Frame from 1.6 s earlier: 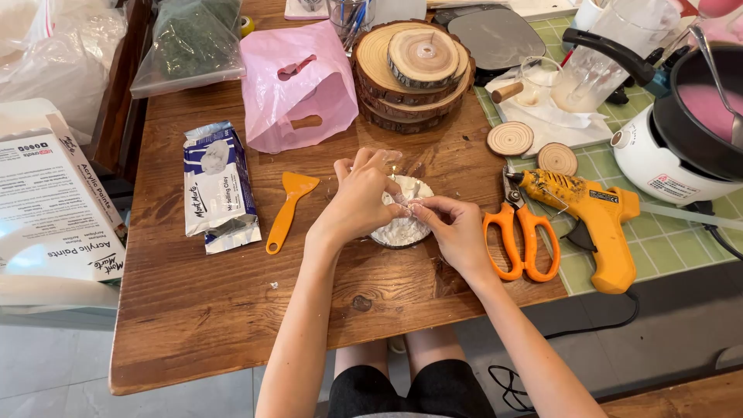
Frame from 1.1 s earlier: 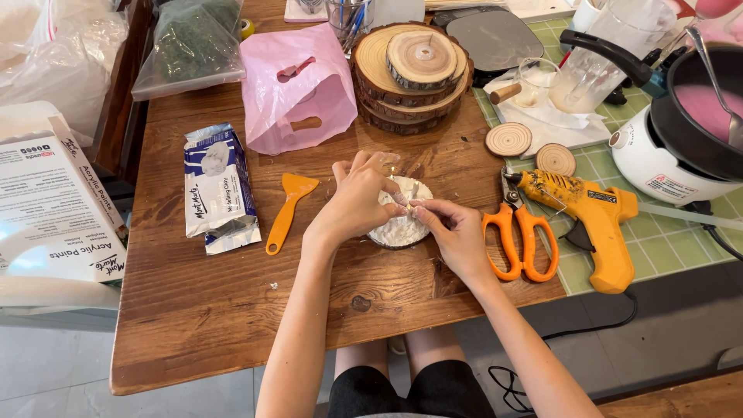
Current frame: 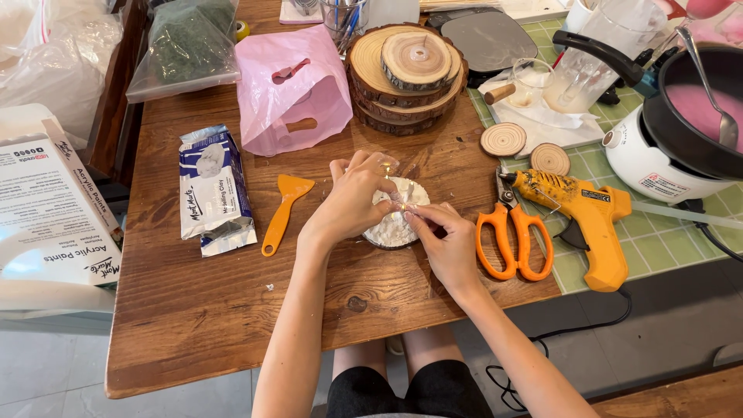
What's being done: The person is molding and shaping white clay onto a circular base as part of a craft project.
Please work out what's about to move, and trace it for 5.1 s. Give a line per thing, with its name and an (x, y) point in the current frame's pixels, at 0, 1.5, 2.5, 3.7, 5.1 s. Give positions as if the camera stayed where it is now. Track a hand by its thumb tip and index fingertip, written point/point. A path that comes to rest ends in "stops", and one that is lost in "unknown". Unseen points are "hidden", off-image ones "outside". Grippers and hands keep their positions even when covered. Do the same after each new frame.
left hand: (389, 207)/(393, 198) (392, 208)/(396, 197) (394, 211)/(398, 197) (402, 211)/(401, 207) (392, 228)/(392, 214)
right hand: (408, 219)/(410, 207) (413, 217)/(414, 208) (408, 227)/(409, 214) (432, 233)/(428, 219) (435, 235)/(429, 214)

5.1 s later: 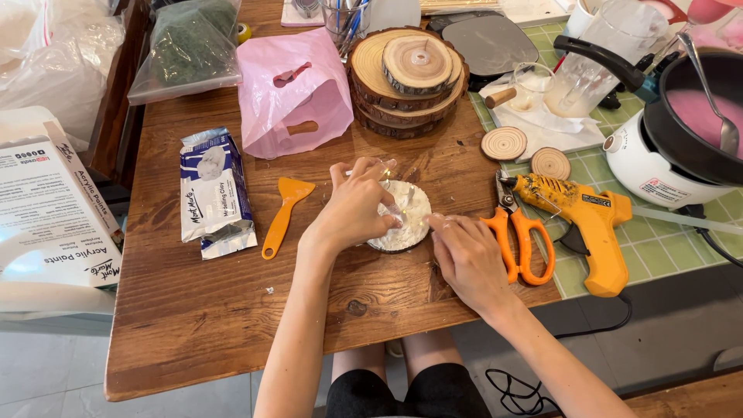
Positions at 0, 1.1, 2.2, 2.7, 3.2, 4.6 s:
left hand: (394, 230)/(394, 216) (395, 250)/(391, 232) (381, 250)/(386, 225) (387, 242)/(382, 229) (356, 248)/(361, 228) (215, 277)/(213, 267)
right hand: (437, 238)/(431, 216) (418, 257)/(436, 218) (419, 254)/(437, 216) (419, 255)/(438, 215) (373, 257)/(386, 223) (391, 274)/(399, 247)

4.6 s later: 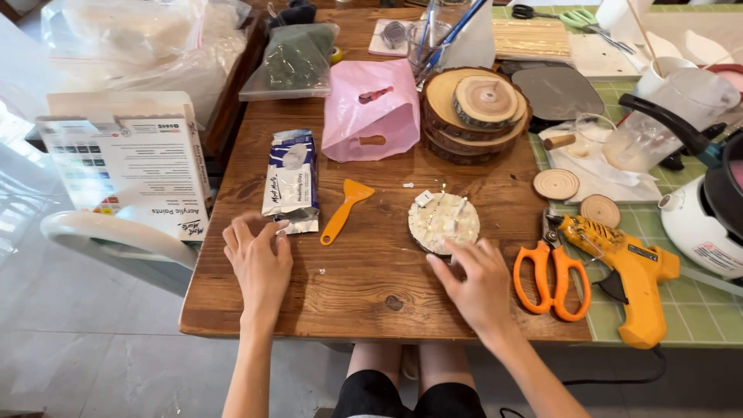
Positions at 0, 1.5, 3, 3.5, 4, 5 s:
blue and white modelling clay packet: (291, 181) (290, 163) (296, 171) stops
small lump of white clay: hidden hidden (434, 266) (429, 259) (425, 251) (437, 252)
left hand: (281, 236)/(281, 228) (298, 200)/(292, 187) (434, 281)/(424, 260) (426, 264)/(423, 256) (417, 251)/(417, 249) (438, 265)/(433, 251)
right hand: (428, 263)/(439, 242) (323, 221)/(310, 167) (443, 268)/(441, 257) (434, 272)/(430, 261) (432, 261)/(429, 249) (441, 246)/(439, 243)

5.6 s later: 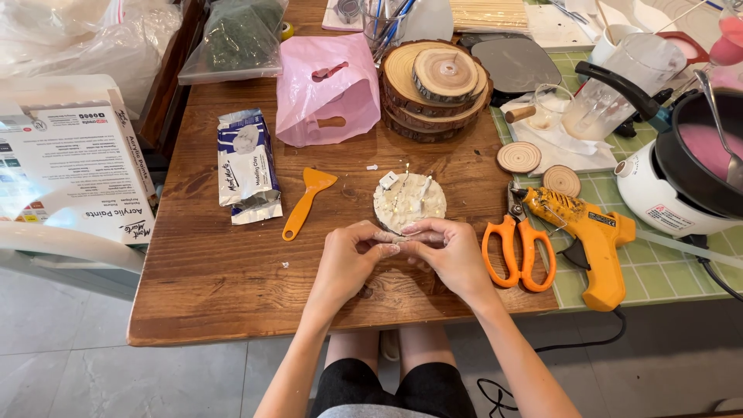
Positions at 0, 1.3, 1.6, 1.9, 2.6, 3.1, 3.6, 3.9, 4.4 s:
small lump of white clay: (397, 239) (380, 194) (384, 198) (386, 200) (387, 201) (390, 205) (390, 203) (387, 201) (382, 205)
left hand: (396, 251)/(392, 238) (379, 196)/(377, 193) (383, 203)/(379, 200) (381, 206)/(376, 204) (386, 207)/(377, 206) (391, 213)/(383, 211) (393, 213)/(385, 202) (394, 210)/(382, 203) (380, 218)/(378, 199)
right hand: (405, 244)/(403, 233) (400, 218)/(402, 197) (400, 217)/(402, 195) (400, 216)/(401, 200) (400, 207)/(398, 191) (401, 206)/(403, 199) (403, 207)/(403, 198) (413, 224)/(400, 201) (394, 222)/(404, 205)

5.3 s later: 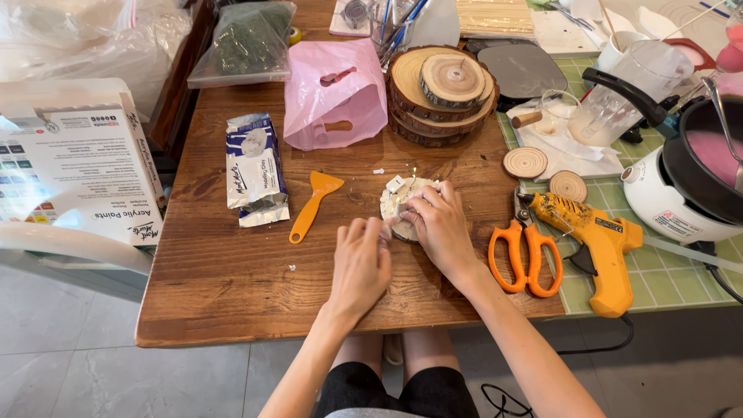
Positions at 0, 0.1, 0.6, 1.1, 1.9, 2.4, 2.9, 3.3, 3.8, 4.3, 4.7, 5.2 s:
small lump of white clay: (387, 230) (392, 239) (398, 244) (391, 240) (377, 220) (390, 220) (394, 215) (395, 212) stops
left hand: (381, 246)/(385, 226) (383, 252)/(390, 229) (388, 264)/(398, 232) (381, 265)/(391, 241) (385, 238)/(383, 218) (395, 223)/(391, 214) (398, 219)/(392, 211) (398, 216)/(393, 207) (401, 214)/(393, 210) (395, 215)/(393, 205) (393, 211)/(392, 210) (401, 208)/(397, 210)
right hand: (403, 216)/(406, 207) (402, 215)/(405, 207) (407, 218)/(409, 211) (408, 220)/(412, 212) (414, 243)/(414, 221) (411, 241)/(410, 214) (412, 241)/(415, 217) (411, 240)/(410, 208) stops

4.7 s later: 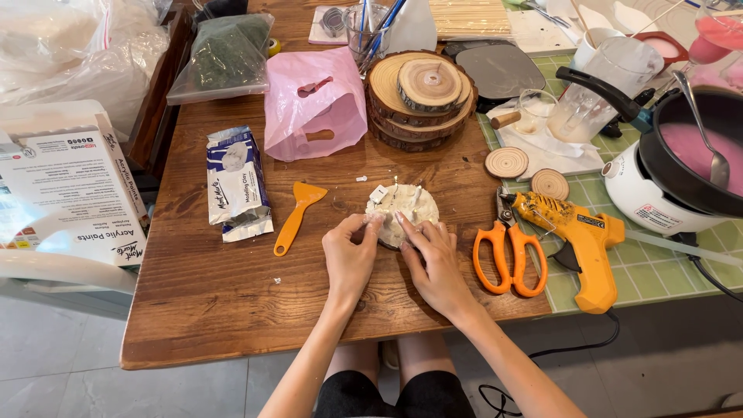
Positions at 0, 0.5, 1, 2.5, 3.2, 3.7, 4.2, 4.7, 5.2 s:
left hand: (378, 219)/(378, 218) (386, 215)/(383, 217) (382, 215)/(376, 211) (374, 227)/(381, 216) (379, 213)/(380, 200) (377, 217)/(378, 209) (381, 219)/(379, 209) (385, 222)/(380, 212) (384, 223)/(383, 214)
right hand: (402, 247)/(401, 215) (400, 250)/(397, 215) (400, 250)/(398, 220) (391, 225)/(400, 212) (390, 225)/(395, 213) (387, 229)/(395, 215) stops

